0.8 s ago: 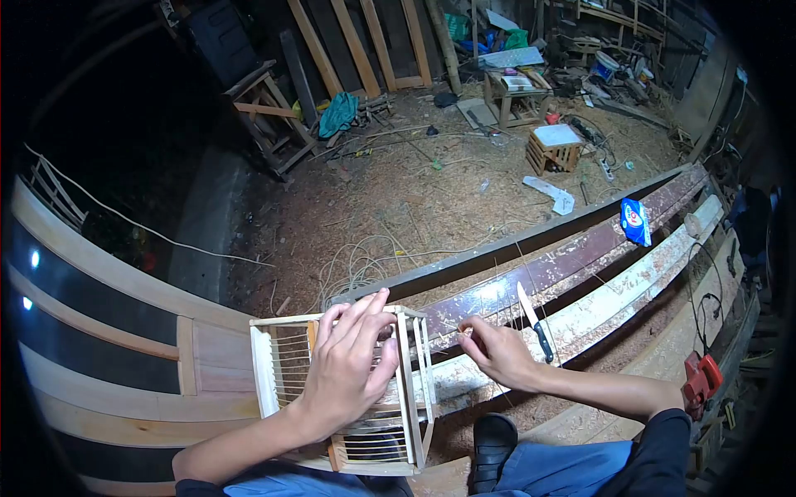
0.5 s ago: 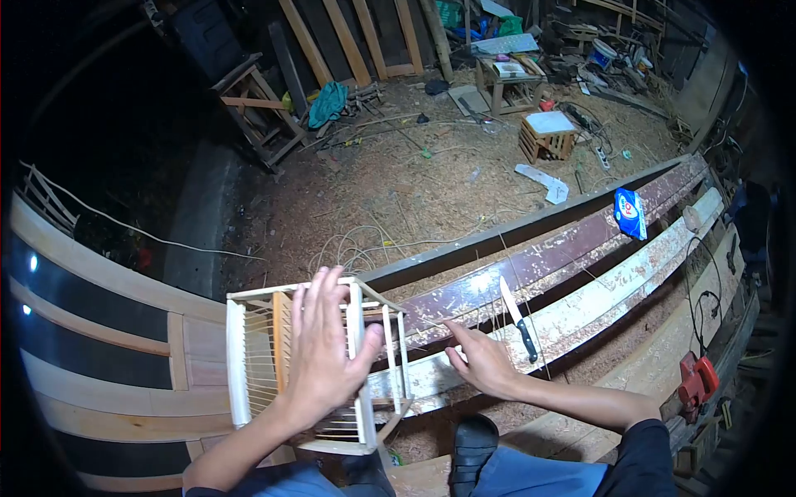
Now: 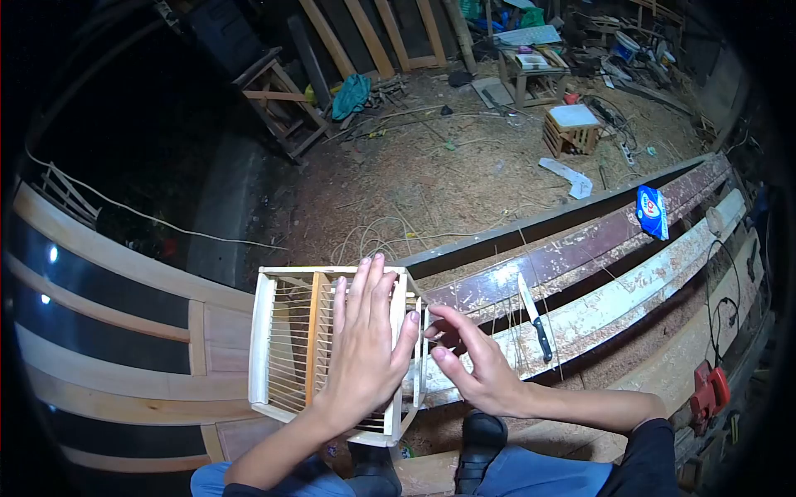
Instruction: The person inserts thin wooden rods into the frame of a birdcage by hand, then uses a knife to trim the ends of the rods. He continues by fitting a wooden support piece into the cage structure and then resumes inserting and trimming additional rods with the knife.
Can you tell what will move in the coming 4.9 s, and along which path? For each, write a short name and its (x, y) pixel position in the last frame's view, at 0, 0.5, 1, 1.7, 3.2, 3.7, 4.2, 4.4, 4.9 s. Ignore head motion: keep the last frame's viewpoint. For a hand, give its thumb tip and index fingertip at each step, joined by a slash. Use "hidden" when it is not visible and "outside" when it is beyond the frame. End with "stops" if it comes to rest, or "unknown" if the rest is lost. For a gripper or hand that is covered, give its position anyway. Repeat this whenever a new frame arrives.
wooden birdcage: (336, 354) (328, 362) (348, 365) (354, 367) stops
thin wooden rod: hidden hidden hidden hidden hidden hidden (512, 327) (511, 326) (500, 314)
left hand: (408, 315)/(390, 268) (350, 317)/(346, 273) (375, 333)/(353, 285) (548, 368)/(552, 345) (508, 344)/(504, 329) (509, 336)/(508, 327) (509, 342)/(506, 333) (510, 342)/(507, 334) (502, 336)/(504, 335)
right hand: (433, 350)/(432, 305) (368, 362)/(378, 308) (396, 352)/(400, 303) (541, 318)/(544, 298) (537, 326)/(543, 310) (537, 329)/(541, 316) stops

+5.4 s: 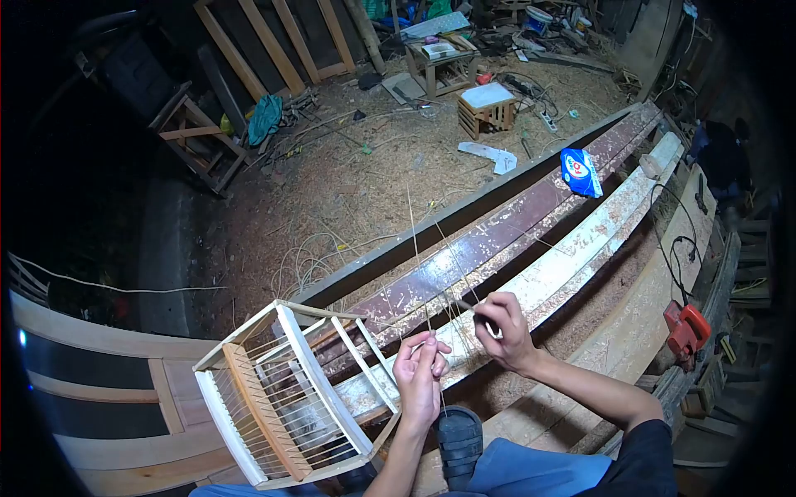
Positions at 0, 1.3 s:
black-handled knife: (474, 312) (430, 366)
thin wooden rod: (424, 302) (441, 286)
left hand: (430, 338)/(430, 331) (433, 369)/(434, 359)
right hand: (477, 321)/(478, 302) (462, 349)/(458, 351)

